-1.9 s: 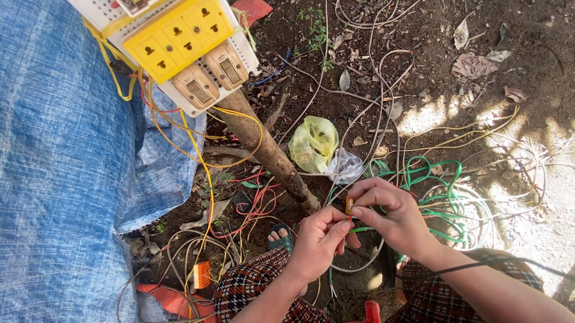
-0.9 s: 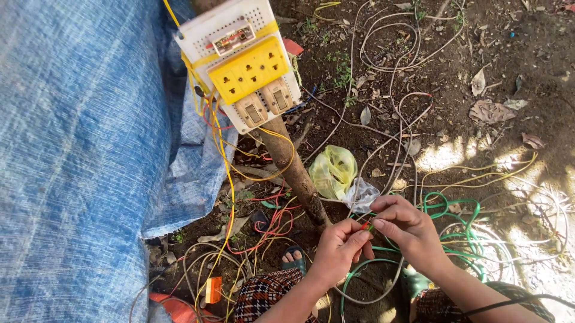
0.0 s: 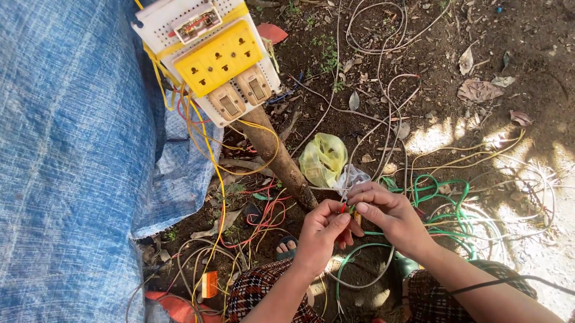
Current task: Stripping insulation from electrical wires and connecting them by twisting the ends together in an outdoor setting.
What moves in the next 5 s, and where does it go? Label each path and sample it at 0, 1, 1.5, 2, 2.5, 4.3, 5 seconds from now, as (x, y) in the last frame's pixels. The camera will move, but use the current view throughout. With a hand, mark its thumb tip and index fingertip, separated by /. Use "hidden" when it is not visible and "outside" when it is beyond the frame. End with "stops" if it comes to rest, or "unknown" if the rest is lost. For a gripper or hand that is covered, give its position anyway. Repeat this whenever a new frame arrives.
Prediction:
gray cable with red and green wire ends: (347, 210) (349, 215) (400, 167) (406, 165) (423, 174) (347, 143) (323, 180)
left hand: (347, 217)/(349, 214) (346, 226)/(352, 222) (241, 271)/(240, 281) (260, 309)/(252, 285) outside/(275, 318) (347, 154)/(354, 146) (321, 182)/(325, 184)
right hand: (360, 208)/(349, 208) (352, 208)/(345, 216) (406, 159)/(394, 158) (416, 155)/(403, 160) (436, 162)/(417, 161) (309, 293)/(316, 287) (336, 180)/(331, 178)

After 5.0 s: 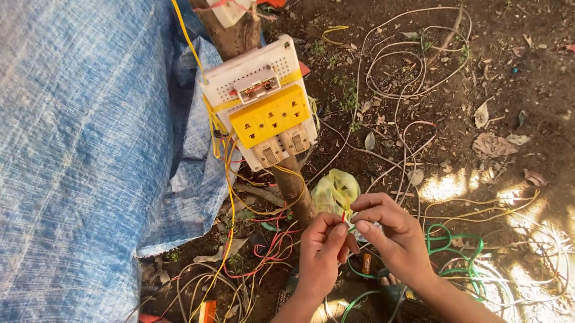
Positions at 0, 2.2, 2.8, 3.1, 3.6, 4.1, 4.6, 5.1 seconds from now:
gray cable with red and green wire ends: (346, 224) (331, 221) (342, 224) (349, 231) (353, 229) (341, 224) (346, 227) (330, 228)
left hand: (343, 227)/(346, 228) (333, 223)/(341, 221) (343, 228)/(348, 232) (345, 231)/(352, 236) (354, 234)/(355, 239) (340, 226)/(343, 230) (347, 233)/(348, 234) (329, 228)/(337, 225)
right hand: (360, 227)/(354, 224) (385, 236)/(375, 213) (367, 218)/(359, 217) (359, 219)/(346, 212) (366, 217)/(360, 221) (358, 230)/(361, 223) (363, 227)/(360, 228) (326, 247)/(318, 239)

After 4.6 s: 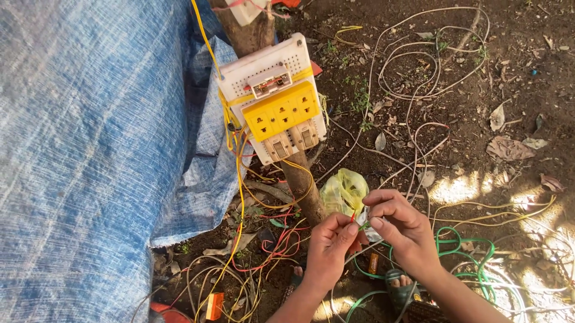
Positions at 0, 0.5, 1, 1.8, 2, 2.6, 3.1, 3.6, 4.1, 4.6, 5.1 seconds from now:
gray cable with red and green wire ends: (356, 223) (340, 224) (337, 230) (341, 228) (339, 228) (335, 232) (339, 230) (330, 256) (320, 278) (344, 232) (324, 221)
left hand: (357, 229)/(357, 231) (340, 223)/(348, 220) (328, 222)/(331, 218) (328, 223)/(328, 220) (325, 224)/(318, 211) (323, 226)/(321, 219) (281, 212)/(312, 193) (272, 216)/(312, 196) (265, 221)/(289, 200) (336, 235)/(348, 224) (326, 226)/(332, 224)
right hand: (373, 224)/(370, 225) (336, 243)/(327, 235) (338, 240)/(334, 247) (344, 236)/(339, 244) (345, 236)/(340, 245) (341, 243)/(338, 240) (346, 239)/(341, 244) (328, 276)/(326, 272) (316, 292)/(315, 287) (345, 242)/(332, 243) (347, 236)/(342, 232)

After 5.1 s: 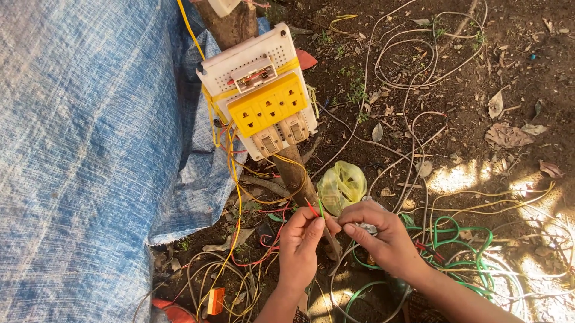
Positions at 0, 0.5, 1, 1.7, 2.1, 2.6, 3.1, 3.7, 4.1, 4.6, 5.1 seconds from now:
gray cable with red and green wire ends: (321, 216) (348, 228) (348, 226) (344, 222) (353, 223) (353, 224) (356, 227) (359, 228) (363, 230) (360, 220) (356, 220)
left hand: (323, 222)/(329, 220) (349, 235)/(353, 235) (350, 234)/(350, 238) (346, 230)/(351, 230) (353, 234)/(354, 236) (358, 232)/(355, 239) (361, 236)/(359, 240) (367, 237)/(362, 243) (361, 241)/(367, 235) (362, 232)/(361, 229) (357, 231)/(356, 225)
right hand: (344, 231)/(339, 227) (351, 227)/(338, 224) (354, 226)/(344, 222) (364, 222)/(353, 201) (360, 220)/(354, 219) (363, 222)/(357, 223) (377, 213)/(362, 212) (368, 231)/(359, 226) (372, 218)/(362, 214) (363, 224)/(359, 221) (366, 220)/(362, 220)

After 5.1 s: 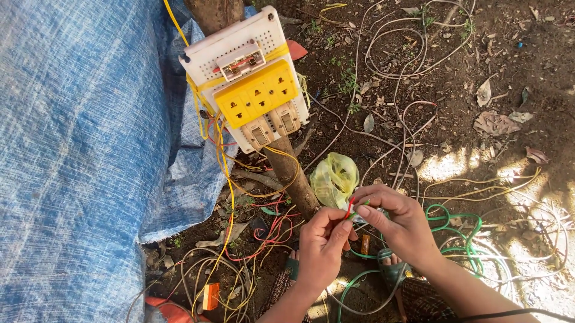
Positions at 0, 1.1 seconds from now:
gray cable with red and green wire ends: (349, 214) (358, 224)
left hand: (350, 225)/(350, 219) (352, 233)/(356, 228)

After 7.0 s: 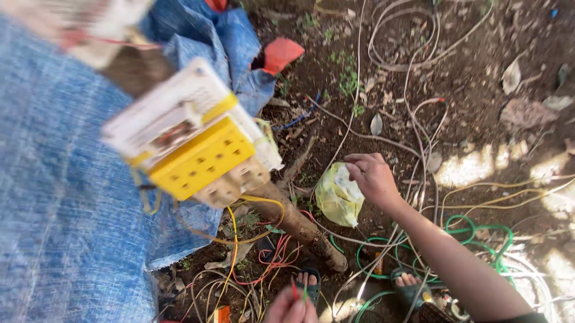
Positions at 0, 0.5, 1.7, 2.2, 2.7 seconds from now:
gray cable with red and green wire ends: (300, 296) (313, 289) (335, 294) (307, 282) (329, 291)
clear whitish plastic bag: (346, 181) (332, 207) stops
left hand: (303, 306)/(306, 299) (321, 289)/(324, 282) (341, 299)/(344, 299) (305, 285)/(310, 288) (333, 295)/(341, 296)
right hand: (347, 166)/(353, 182) (320, 304)/(314, 296) (333, 293)/(332, 302) (332, 277)/(313, 270) (338, 292)/(336, 295)

